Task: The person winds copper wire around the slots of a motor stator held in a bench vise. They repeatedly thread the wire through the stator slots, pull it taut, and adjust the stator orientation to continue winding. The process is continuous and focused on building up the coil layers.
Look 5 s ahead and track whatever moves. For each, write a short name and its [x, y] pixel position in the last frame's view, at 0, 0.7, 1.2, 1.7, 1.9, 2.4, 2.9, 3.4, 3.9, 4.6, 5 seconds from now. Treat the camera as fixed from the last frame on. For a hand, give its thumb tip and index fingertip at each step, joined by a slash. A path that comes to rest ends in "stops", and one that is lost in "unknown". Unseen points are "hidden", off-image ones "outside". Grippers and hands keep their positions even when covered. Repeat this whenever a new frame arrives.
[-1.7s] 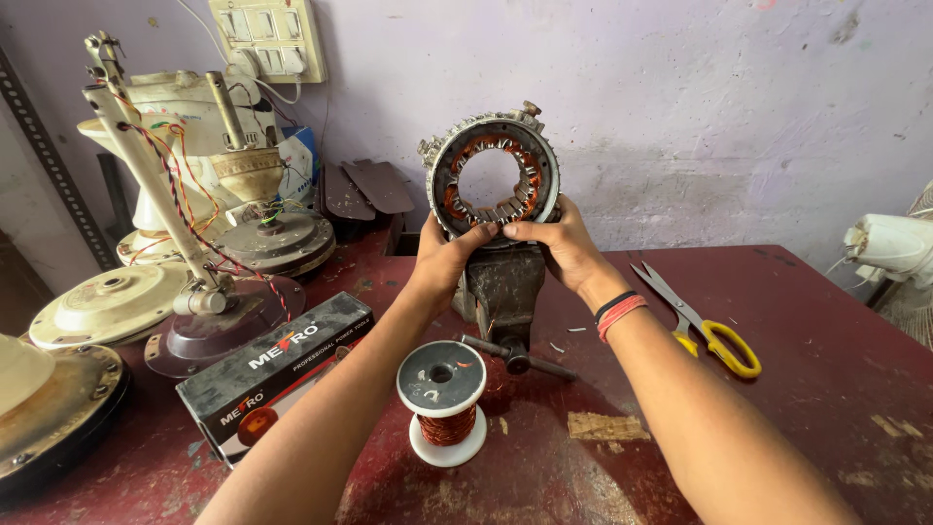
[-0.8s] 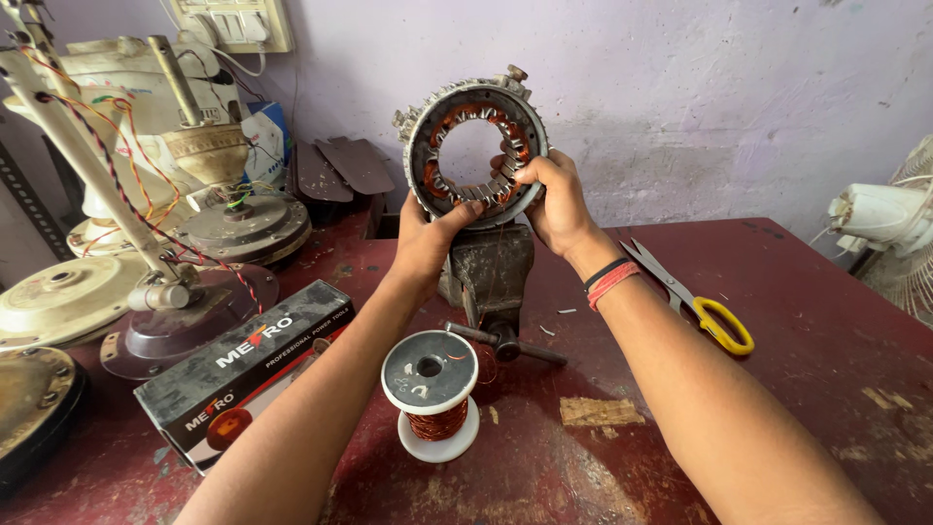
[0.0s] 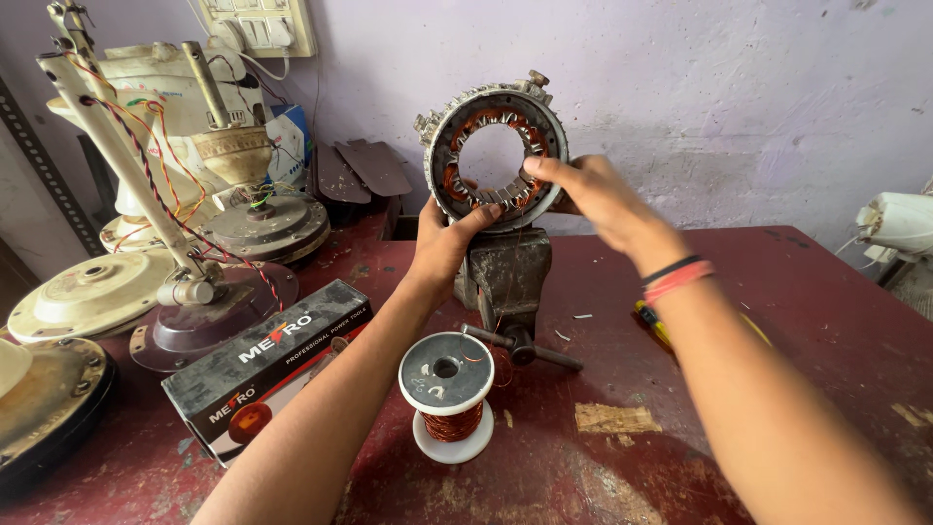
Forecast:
strand of copper wire: [493, 321] [502, 265] [496, 267] [489, 302] stops
right hand: [526, 177]/[542, 187] [499, 304]/[515, 297] [489, 373]/[496, 375] [572, 152]/[585, 102] [531, 189]/[520, 159] [523, 197]/[524, 168] [515, 204]/[524, 173] [518, 209]/[519, 179] stops

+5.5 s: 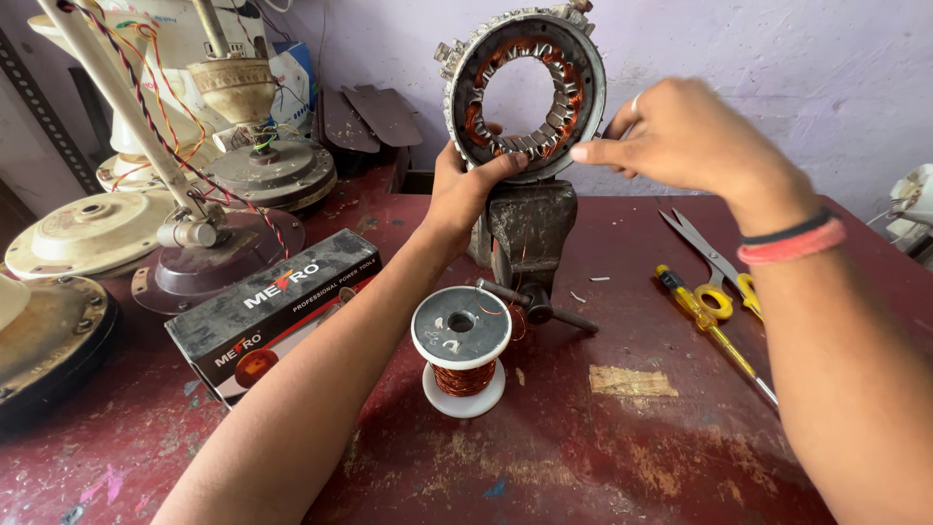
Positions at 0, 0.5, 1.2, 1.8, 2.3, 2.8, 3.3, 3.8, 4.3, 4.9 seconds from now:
white spool of copper wire: [462, 351] [462, 351] [462, 351] [462, 351] [462, 351] [438, 362] [457, 385] stops
strand of copper wire: [512, 262] [512, 256] [520, 314] [492, 124] [519, 273] [520, 269] [484, 296] [421, 332] [453, 364] [368, 369]
right hand: [585, 156]/[607, 149] [529, 243]/[521, 236] [542, 346]/[552, 327] [514, 115]/[524, 120] outside/[495, 506] [501, 505]/[447, 501] [528, 193]/[519, 187] [550, 149]/[539, 141] [567, 150]/[552, 138] [552, 176]/[541, 183]

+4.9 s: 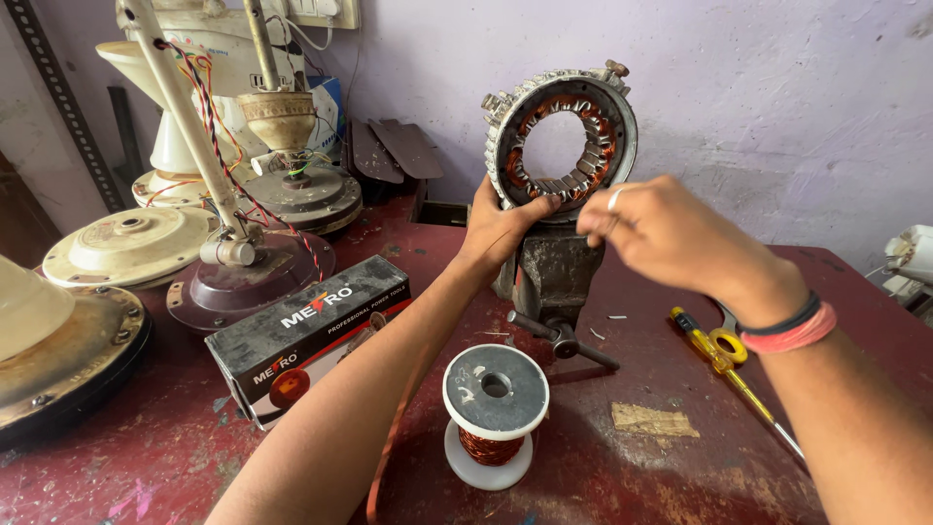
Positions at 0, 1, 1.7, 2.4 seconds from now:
white spool of copper wire: [493, 416] [482, 490] hidden hidden
strand of copper wire: [408, 394] [535, 305] [571, 339] hidden
right hand: [590, 219]/[578, 225] [573, 292]/[553, 291] [449, 524]/[452, 506] unknown

